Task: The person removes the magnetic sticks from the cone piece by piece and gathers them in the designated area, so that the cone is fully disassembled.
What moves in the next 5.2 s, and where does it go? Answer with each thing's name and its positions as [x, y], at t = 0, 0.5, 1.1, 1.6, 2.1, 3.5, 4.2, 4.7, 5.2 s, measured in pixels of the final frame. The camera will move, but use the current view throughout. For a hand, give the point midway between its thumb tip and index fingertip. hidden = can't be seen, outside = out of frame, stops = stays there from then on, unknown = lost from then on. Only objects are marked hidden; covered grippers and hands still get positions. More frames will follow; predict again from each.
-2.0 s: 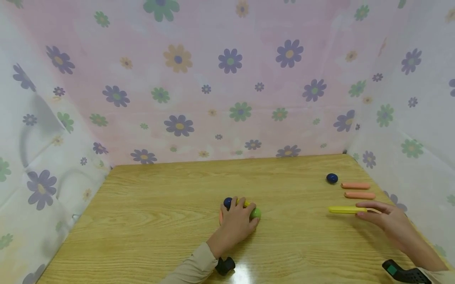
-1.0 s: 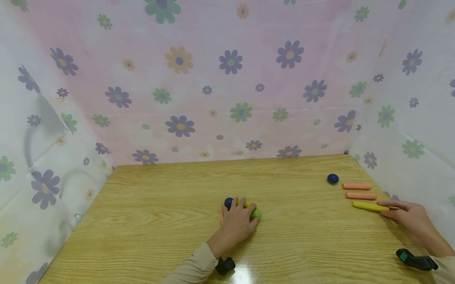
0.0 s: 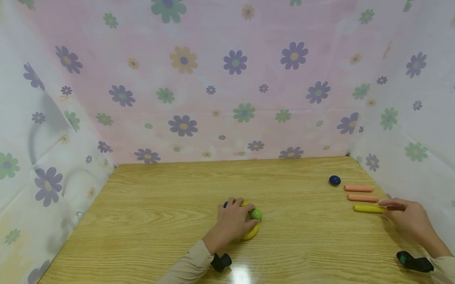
curved yellow magnetic stick: [254, 231] [259, 230] [259, 233] [258, 236] [258, 226] [273, 222] [288, 230] [293, 237] [299, 242]
green magnetic ball: hidden [245, 244] [251, 251] [253, 254] [270, 243] [275, 241] [281, 245] stops
curved pink magnetic stick: hidden hidden [236, 249] [234, 255] [259, 261] [262, 254] [264, 251] [269, 251] hidden
dark blue magnetic ball: [227, 205] hidden hidden hidden [239, 256] [243, 246] [247, 238] [248, 234] [248, 230]
curved yellow magnetic stick: [245, 204] [242, 207] [241, 214] [240, 221] [233, 242] [231, 235] [236, 228] [234, 225] [234, 224]
green magnetic ball: [257, 215] [255, 214] [252, 218] [249, 221] [243, 222] [234, 214] [234, 213] [235, 208] [235, 207]
left hand: [261, 215] [260, 221] [256, 227] [255, 229] [252, 223] [241, 216] [249, 218] [284, 249] [286, 247]
right hand: [386, 209] [364, 201] [320, 203] [290, 212] [261, 226] [270, 219] [291, 229] [295, 237] [304, 242]

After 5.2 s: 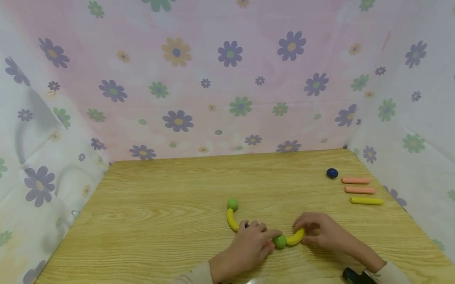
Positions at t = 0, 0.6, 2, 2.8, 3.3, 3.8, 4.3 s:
curved yellow magnetic stick: [296, 237] [299, 242] [298, 185] [291, 181] stops
left hand: [284, 242] [286, 243] [282, 241] [282, 241] [282, 240] [276, 240] [260, 243]
right hand: [301, 237] [310, 236] [308, 181] [301, 177] [299, 178] [299, 178] [296, 183]

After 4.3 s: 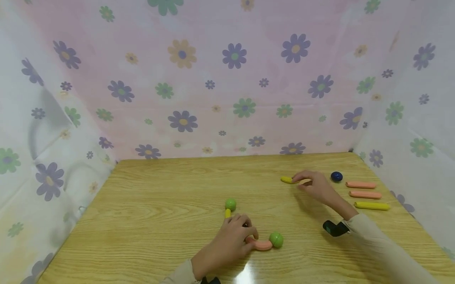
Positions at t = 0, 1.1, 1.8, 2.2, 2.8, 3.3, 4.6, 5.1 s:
green magnetic ball: [276, 239] [276, 238] [277, 239] [279, 242] [288, 232] [300, 216] [315, 180] [316, 178]
right hand: [299, 185] [284, 236] [278, 240] [280, 245] [291, 234] [303, 216] [318, 179] [318, 177]

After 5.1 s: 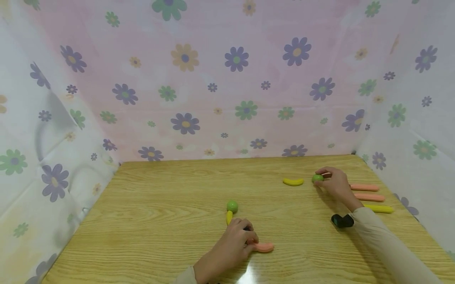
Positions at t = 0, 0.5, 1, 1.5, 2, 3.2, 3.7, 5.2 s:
curved pink magnetic stick: [262, 248] [262, 248] [261, 248] [254, 245] [254, 244] [260, 238] [261, 241] [295, 201]
curved yellow magnetic stick: [230, 219] [229, 219] [229, 218] [231, 227] [230, 227] [231, 237] stops
green magnetic ball: [232, 207] [232, 207] [232, 207] [229, 205] [228, 205] [216, 220] stops
left hand: [264, 249] [263, 248] [263, 248] [249, 237] [248, 235] [251, 241] stops
right hand: [320, 179] [322, 179] [323, 181] [309, 198] [289, 218] [264, 239] [270, 242] [302, 204]

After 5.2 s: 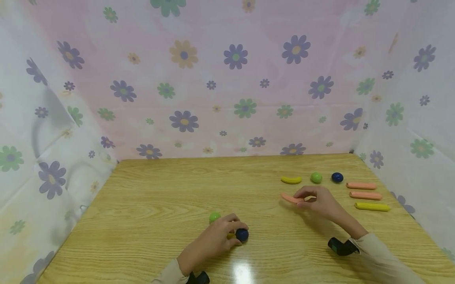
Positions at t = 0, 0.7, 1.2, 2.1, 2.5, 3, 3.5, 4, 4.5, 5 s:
left hand: [250, 238] [250, 238] [250, 239] [248, 236] [235, 231] [230, 236] stops
right hand: [300, 202] [303, 193] [303, 192] [290, 198] [276, 212] [260, 225] [246, 237] stops

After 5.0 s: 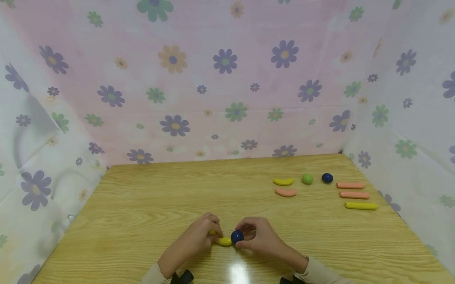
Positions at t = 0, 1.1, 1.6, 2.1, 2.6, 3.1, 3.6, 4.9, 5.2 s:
dark blue magnetic ball: [237, 237] [285, 218] [299, 205] [309, 196] [311, 192] [312, 192] hidden [313, 192] [313, 192]
curved yellow magnetic stick: [221, 240] [221, 240] [221, 240] [222, 240] [223, 240] [217, 236] [219, 236] [233, 240] [237, 240]
green magnetic ball: hidden hidden hidden [214, 221] [219, 221] [234, 231] [234, 232] [250, 247] [254, 242]
left hand: [225, 240] [226, 240] [226, 240] [226, 241] [229, 243] [229, 243] [226, 243] [235, 244] [237, 246]
right hand: [239, 239] [287, 220] [302, 206] [311, 196] [314, 193] [315, 192] [298, 200] [251, 250] [255, 246]

